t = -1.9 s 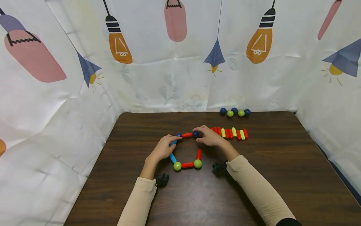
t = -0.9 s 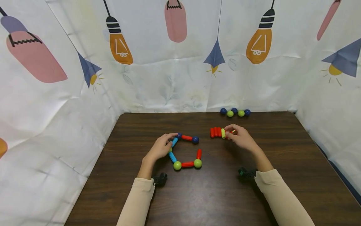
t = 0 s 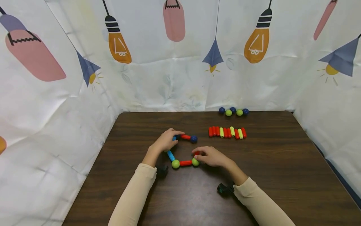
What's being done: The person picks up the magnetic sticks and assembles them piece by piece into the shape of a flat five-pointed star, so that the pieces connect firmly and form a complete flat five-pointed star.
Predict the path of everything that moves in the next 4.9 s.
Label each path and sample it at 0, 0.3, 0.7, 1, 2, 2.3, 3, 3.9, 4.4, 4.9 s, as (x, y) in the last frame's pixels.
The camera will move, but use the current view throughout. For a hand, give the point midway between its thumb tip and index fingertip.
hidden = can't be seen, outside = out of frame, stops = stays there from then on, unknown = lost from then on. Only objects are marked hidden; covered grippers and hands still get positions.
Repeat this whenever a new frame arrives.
magnetic stick and ball frame: (183, 151) (182, 151) (182, 150) (182, 150) (184, 147) (183, 147) (178, 142) (178, 142) (180, 143) (181, 144)
red magnetic stick: (244, 132) (244, 132) (244, 132) (244, 132) (244, 132) (244, 133) (254, 138) (233, 145) (200, 150) (200, 151)
left hand: (176, 138) (176, 138) (176, 136) (168, 141) (180, 150) (186, 162) (182, 151) (183, 149) (185, 151) (185, 152)
right hand: (188, 157) (186, 157) (187, 155) (198, 150) (240, 131) (239, 132) (249, 138) (229, 148) (197, 152) (196, 152)

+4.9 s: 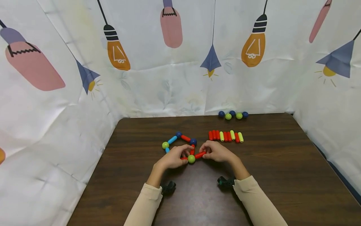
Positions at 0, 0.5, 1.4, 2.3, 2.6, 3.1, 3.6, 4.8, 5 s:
yellow-green magnetic stick: (241, 137) (241, 137) (241, 137) (249, 144) (247, 147) (247, 146) (245, 144) (209, 151) (208, 150)
left hand: (185, 157) (185, 158) (190, 158) (191, 158) (191, 158) (190, 156) (188, 151) (193, 155) (193, 156)
right hand: (196, 157) (205, 145) (237, 136) (244, 144) (244, 147) (244, 148) (241, 145) (204, 152) (203, 152)

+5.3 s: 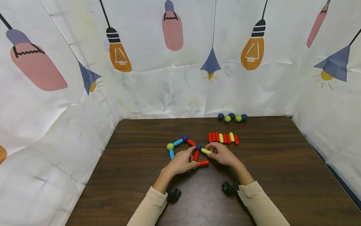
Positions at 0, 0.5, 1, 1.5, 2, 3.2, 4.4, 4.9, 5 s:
dark blue magnetic ball: (245, 117) (245, 117) (245, 117) (245, 117) (245, 117) (244, 117) (246, 125) (228, 141) (225, 145)
right hand: (202, 154) (202, 155) (204, 153) (226, 135) (228, 123) (239, 118) (241, 125) (223, 143) (220, 146)

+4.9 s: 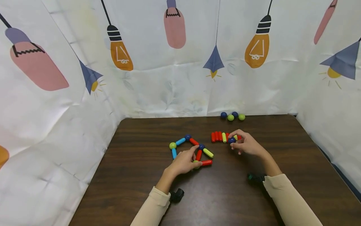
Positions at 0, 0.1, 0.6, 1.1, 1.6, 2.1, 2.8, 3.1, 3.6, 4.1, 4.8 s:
magnetic stick and ball frame: (187, 151) (187, 151) (187, 151) (187, 151) (187, 151) (187, 151) (179, 148) (175, 146) (178, 145) stops
red magnetic stick: (206, 163) (206, 163) (206, 163) (206, 163) (206, 163) (206, 163) (181, 167) (176, 165) (168, 162) hidden hidden
yellow-green magnetic stick: (208, 153) (208, 153) (208, 153) (208, 153) (208, 153) (208, 153) (190, 163) (179, 165) (180, 160) stops
dark blue magnetic ball: (231, 141) (229, 145) (220, 155) (216, 159) (216, 160) (215, 161) (189, 173) (175, 172) (172, 171) hidden hidden
left hand: (195, 156) (196, 156) (195, 156) (195, 156) (195, 156) (196, 156) (174, 159) (179, 154) stops
right hand: (226, 142) (223, 146) (213, 156) (210, 160) (210, 161) (211, 160) (227, 146) (236, 139) (244, 136) (237, 135) (236, 138)

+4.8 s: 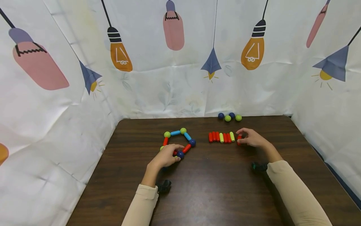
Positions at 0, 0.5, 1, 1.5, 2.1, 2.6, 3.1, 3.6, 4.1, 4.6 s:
red magnetic stick: (239, 139) (243, 144) (242, 148) (225, 151) (195, 155) stops
yellow-green magnetic stick: (232, 136) (232, 136) (232, 136) (232, 136) (232, 136) (232, 136) (232, 136) (232, 137) (235, 137) (242, 141)
right hand: (233, 138) (239, 144) (239, 149) (221, 152) (191, 156) (195, 152) (224, 132) (228, 136) (229, 137) (237, 143)

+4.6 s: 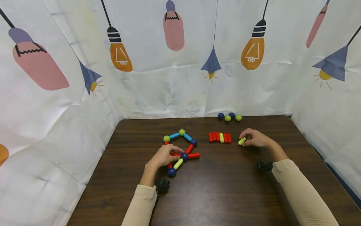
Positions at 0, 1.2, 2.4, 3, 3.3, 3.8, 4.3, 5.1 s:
yellow-green magnetic stick: (242, 141) (213, 144) (199, 145) stops
left hand: (176, 157) (176, 157) (176, 157) (181, 153) (183, 156) (184, 157) (187, 158) (188, 158)
right hand: (237, 143) (208, 146) (196, 147) (195, 149) stops

